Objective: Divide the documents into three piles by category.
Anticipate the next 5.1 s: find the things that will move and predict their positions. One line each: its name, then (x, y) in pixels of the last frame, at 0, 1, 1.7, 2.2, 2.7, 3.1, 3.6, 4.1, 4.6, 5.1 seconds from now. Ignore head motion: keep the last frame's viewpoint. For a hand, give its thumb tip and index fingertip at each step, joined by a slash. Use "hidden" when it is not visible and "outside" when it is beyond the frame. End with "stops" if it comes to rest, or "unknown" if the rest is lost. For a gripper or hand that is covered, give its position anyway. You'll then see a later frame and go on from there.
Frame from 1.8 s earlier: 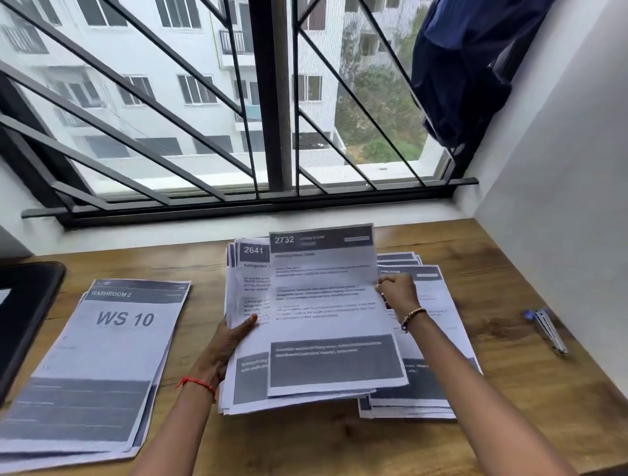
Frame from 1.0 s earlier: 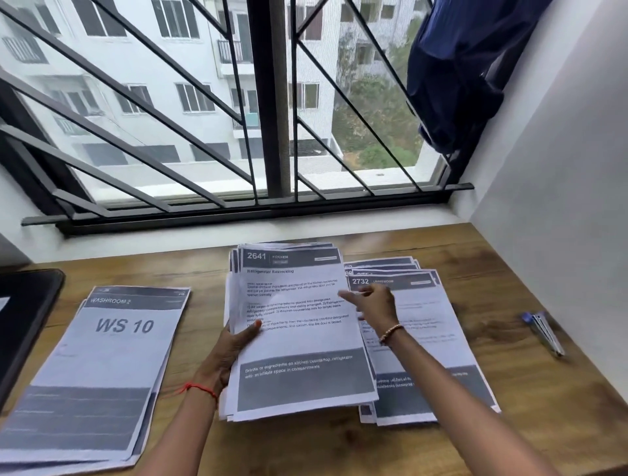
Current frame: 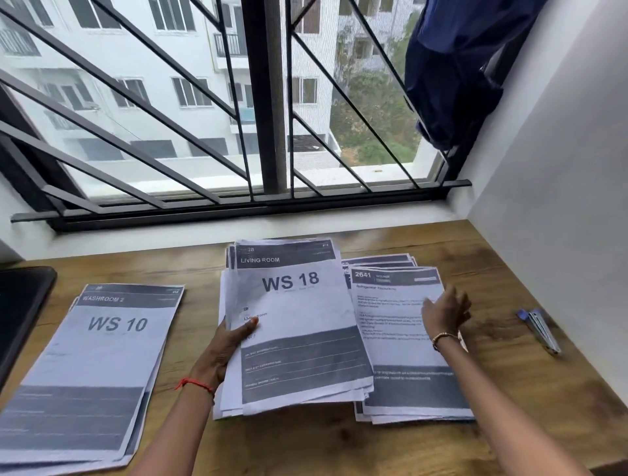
stack of printed documents: (294, 328) (134, 352) outside outside outside outside (24, 414) (59, 441) (84, 386) (123, 357)
WS 18 living room sheet: (297, 322) (259, 295) (188, 324) (164, 346) (103, 365) stops
text sheet with thin dark bands: hidden (137, 344) outside outside outside outside (25, 394) (83, 414) (259, 354) (250, 362)
text sheet with thin dark bands: hidden hidden hidden hidden hidden hidden outside outside (74, 390) (113, 358)
left hand: (259, 323)/(263, 308) (122, 346)/(128, 334) outside outside outside outside outside outside/(20, 416) (12, 387)/(43, 371) (63, 347)/(92, 337)
right hand: (428, 302)/(441, 296) (285, 277)/(288, 276) (203, 313)/(206, 311) (175, 331)/(178, 329) (48, 340)/(60, 340) (53, 360)/(58, 345) (117, 343)/(103, 366) (170, 370)/(161, 394) (294, 320)/(296, 324) (216, 301)/(228, 309)

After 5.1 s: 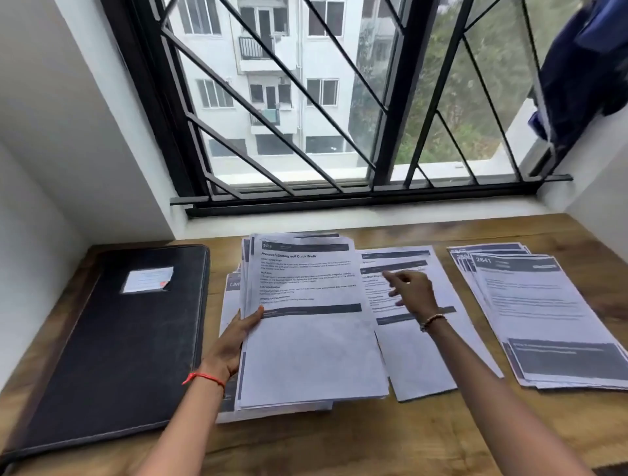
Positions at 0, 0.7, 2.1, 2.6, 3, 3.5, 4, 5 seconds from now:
stack of printed documents: (308, 320) (346, 314) (398, 305) (435, 300) (441, 300) (433, 315) (432, 323) (438, 320)
text sheet with thin dark bands: (312, 319) (439, 311) (441, 381) (441, 381) (441, 381) (441, 381) hidden hidden
sheet numbered 2930: hidden (353, 311) (465, 294) (544, 316) (565, 313) stops
sheet numbered 2933: hidden hidden (392, 300) (436, 300) (443, 299) (434, 314) (433, 322) (438, 322)
left hand: (267, 308)/(274, 303) (340, 306)/(337, 298) (404, 294)/(406, 287) (408, 294)/(408, 288) (426, 292)/(412, 289) (415, 310)/(406, 300) (409, 317)/(384, 298) (417, 318)/(387, 280)
right hand: (383, 275)/(389, 283) (469, 283)/(475, 285) (498, 275)/(492, 271) (584, 289)/(586, 285) (460, 269)/(470, 269) (458, 278)/(456, 267) (448, 282)/(448, 284) (456, 298)/(438, 291)

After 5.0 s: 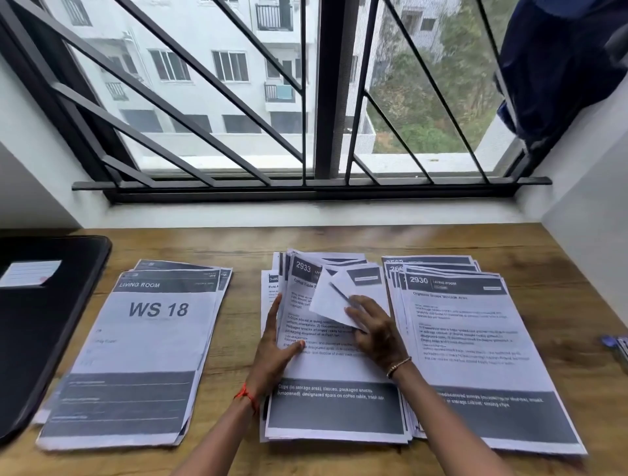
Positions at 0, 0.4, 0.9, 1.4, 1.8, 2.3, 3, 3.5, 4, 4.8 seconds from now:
sheet numbered 2933: (336, 349) (337, 346) (337, 346) (336, 346) (337, 346) (337, 345) (337, 345) (469, 344) (487, 357) (487, 357)
left hand: (309, 344)/(284, 296) (306, 343)/(285, 297) (307, 342)/(285, 296) (308, 343)/(285, 297) (308, 342)/(286, 295) (309, 343)/(286, 294) (310, 333)/(283, 294) (302, 331)/(283, 293) (299, 330)/(281, 295) (296, 331)/(280, 295)
right hand: (363, 323)/(349, 311) (362, 307)/(359, 271) (367, 301)/(362, 290) (363, 307)/(356, 289) (364, 302)/(361, 286) (367, 301)/(376, 286) (370, 298)/(362, 286) (487, 302)/(494, 298) (406, 289)/(413, 281) (360, 300)/(379, 284)

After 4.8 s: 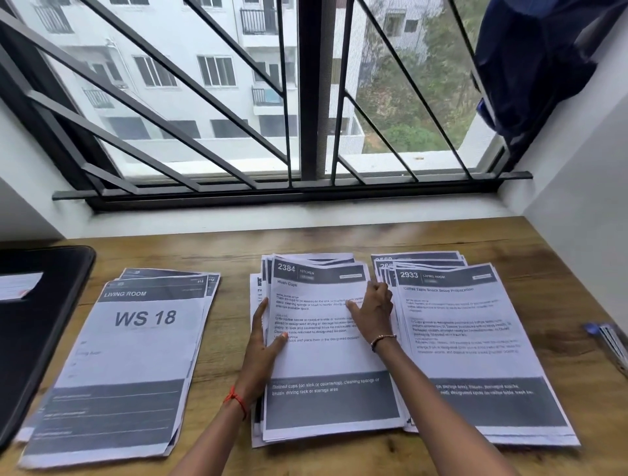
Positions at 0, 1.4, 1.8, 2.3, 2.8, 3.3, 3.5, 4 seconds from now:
sheet numbered 2384: (329, 344) (328, 344) (329, 342) (324, 346) (324, 347) (326, 342) (325, 342) (317, 355)
right hand: (350, 300)/(368, 283) (351, 295)/(358, 285) (346, 297)/(356, 286) (344, 303)/(326, 298) (342, 309)/(343, 278) (346, 294)/(359, 283) (350, 290)/(349, 279) (309, 338)/(307, 309)

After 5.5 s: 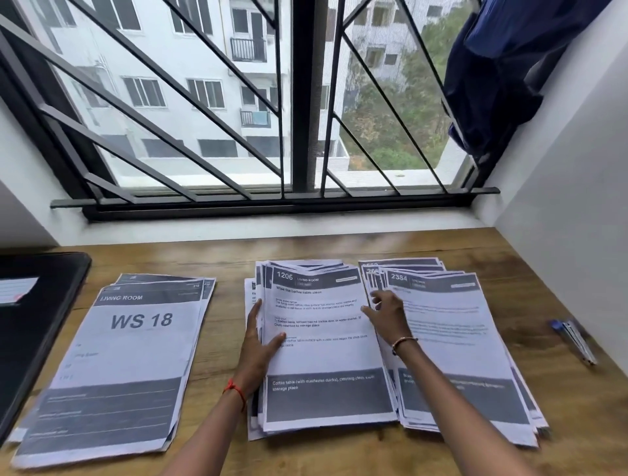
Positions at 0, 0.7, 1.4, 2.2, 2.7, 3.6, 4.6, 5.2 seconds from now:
stack of printed documents: (322, 345) (321, 344) (303, 368) (321, 345) (281, 378) (217, 408) outside outside
sheet numbered 1206: (326, 343) (325, 342) (362, 307) (451, 343) stops
WS 08 bedroom sheet: hidden hidden (293, 348) (324, 341) (327, 315) (161, 275) (134, 363) (151, 356)
sheet numbered 2658: hidden hidden hidden hidden (272, 350) (228, 406) outside (23, 365)
left hand: (290, 334)/(265, 298) (294, 340)/(265, 299) (285, 329)/(264, 298) (274, 324)/(271, 316) (267, 324)/(273, 319) (179, 394)/(189, 351) outside outside
right hand: (364, 309)/(370, 297) (344, 309)/(348, 296) (389, 278)/(391, 271) (367, 312)/(377, 298) (366, 284)/(364, 288) (215, 268)/(216, 272) (180, 328)/(198, 324) (97, 335)/(108, 327)

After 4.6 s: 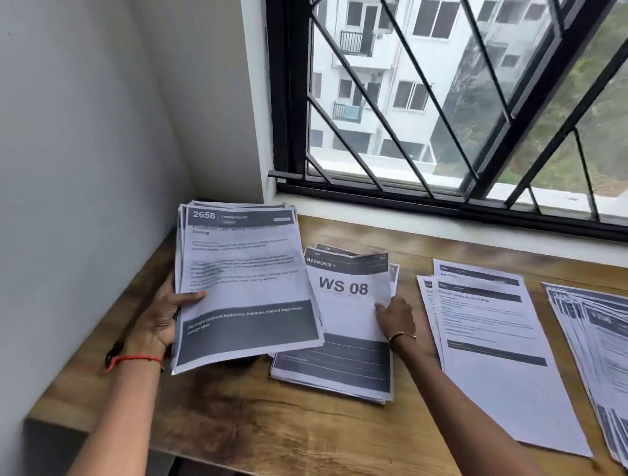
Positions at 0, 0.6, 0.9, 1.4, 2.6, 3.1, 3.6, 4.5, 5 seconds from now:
stack of printed documents: (245, 285) (278, 305) (249, 321) (260, 321) (310, 317) (353, 306) (357, 307) (272, 257) (272, 255)
WS 08 bedroom sheet: (343, 322) (375, 321) (375, 321) hidden hidden hidden hidden hidden hidden
sheet numbered 2658: (248, 285) (290, 300) (333, 309) (363, 323) hidden (337, 382) (337, 382) (337, 382) hidden
text sheet with thin dark bands: hidden hidden (250, 317) (260, 320) (372, 309) (491, 347) stops
WS 12 kitchen sheet: hidden hidden hidden hidden (301, 311) (356, 304) (359, 307) (381, 322) (346, 326)
left hand: (206, 299)/(211, 267) (252, 312)/(254, 290) (246, 307)/(246, 293) (235, 315)/(237, 301) (322, 308)/(320, 297) (335, 300)/(327, 293) (334, 305)/(331, 294) (241, 258)/(248, 250) (243, 258)/(250, 255)
right hand: (379, 303)/(389, 304) (332, 292)/(337, 287) (377, 296)/(375, 298) (400, 320)/(407, 316) (411, 304)/(413, 318) (537, 335)/(546, 336) (397, 295)/(412, 291) (420, 304)/(418, 303) (378, 284)/(389, 283)

